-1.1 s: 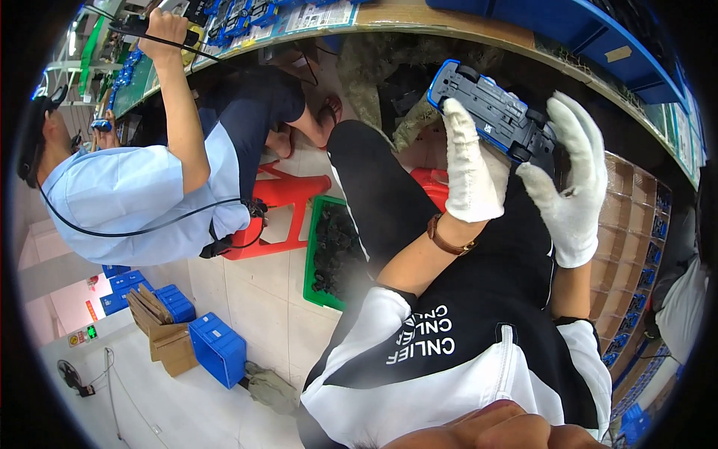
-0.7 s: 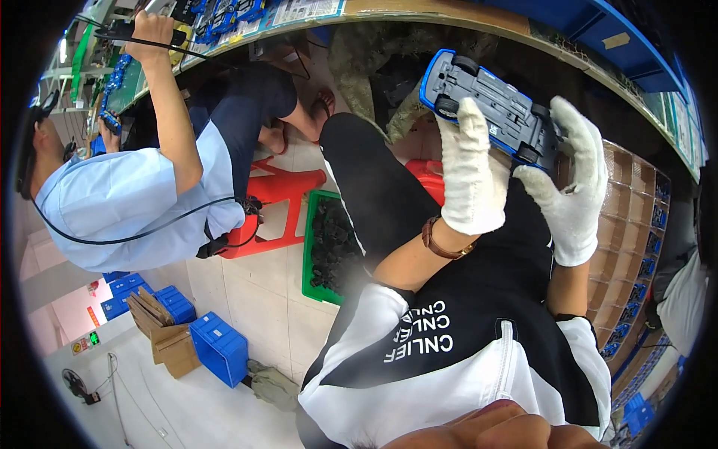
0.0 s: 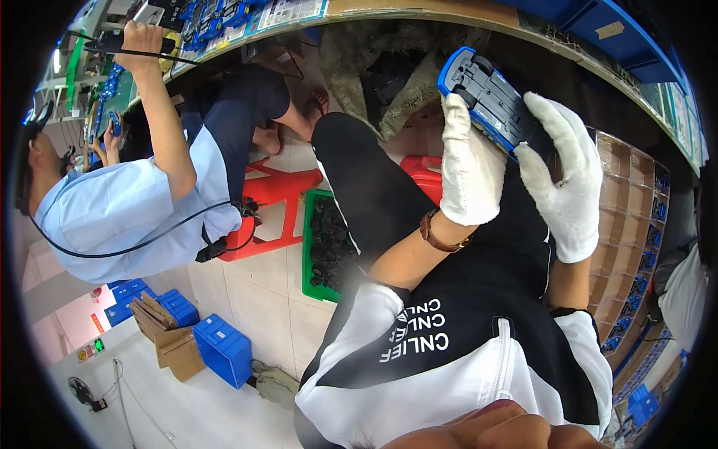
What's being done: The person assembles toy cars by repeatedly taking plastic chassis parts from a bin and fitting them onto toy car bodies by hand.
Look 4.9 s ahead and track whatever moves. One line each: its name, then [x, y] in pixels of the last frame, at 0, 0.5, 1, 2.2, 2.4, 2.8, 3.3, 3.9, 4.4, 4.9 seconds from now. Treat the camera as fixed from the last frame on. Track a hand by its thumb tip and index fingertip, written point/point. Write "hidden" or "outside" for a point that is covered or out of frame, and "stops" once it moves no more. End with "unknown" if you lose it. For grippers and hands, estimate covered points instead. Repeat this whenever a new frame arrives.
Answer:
blue toy car body: [494, 103] [501, 107] [503, 113] [500, 134] [502, 135] [492, 131] [493, 132] [490, 127] [495, 132] [501, 132]
black plastic chassis plate: [499, 101] [506, 106] [508, 113] [503, 133] [505, 134] [500, 121] [507, 116] [598, 120] [533, 114] [550, 128]
left hand: [441, 102]/[476, 73] [468, 101]/[474, 75] [470, 103]/[474, 77] [445, 86]/[500, 93] [449, 88]/[503, 92] [432, 95]/[485, 82] [445, 103]/[469, 82] [418, 99]/[491, 95] [425, 104]/[487, 86] [438, 97]/[500, 97]
right hand: [531, 149]/[539, 98] [528, 155]/[521, 89] [508, 140]/[529, 93] [527, 196]/[527, 144] [528, 196]/[523, 146] [541, 183]/[532, 144] [537, 159]/[541, 125] [603, 155]/[583, 115] [555, 153]/[572, 109] [562, 151]/[559, 108]

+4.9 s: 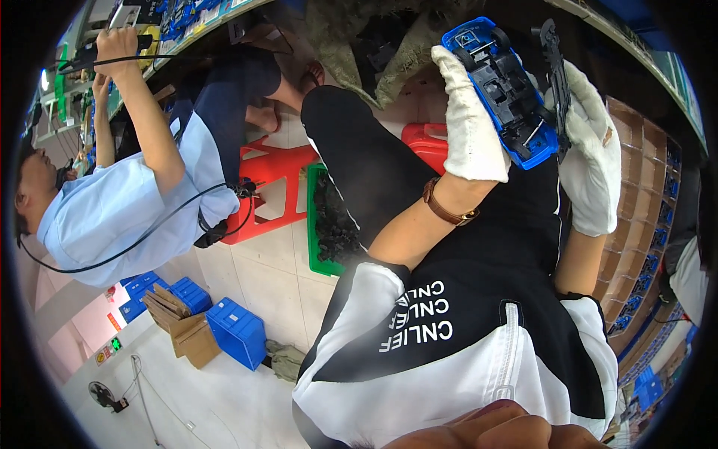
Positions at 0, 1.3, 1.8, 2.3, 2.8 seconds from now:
blue toy car body: [501, 92] [499, 92] [494, 89] [544, 123] [523, 107]
black plastic chassis plate: [556, 88] [593, 134] [605, 138] hidden hidden
left hand: [427, 55]/[498, 53] [417, 62]/[493, 56] [413, 55]/[501, 54] [483, 48]/[557, 88] [440, 60]/[525, 53]
right hand: [573, 112]/[566, 66] [556, 118]/[582, 111] [629, 122]/[613, 104] [569, 82]/[579, 56] [548, 117]/[548, 79]

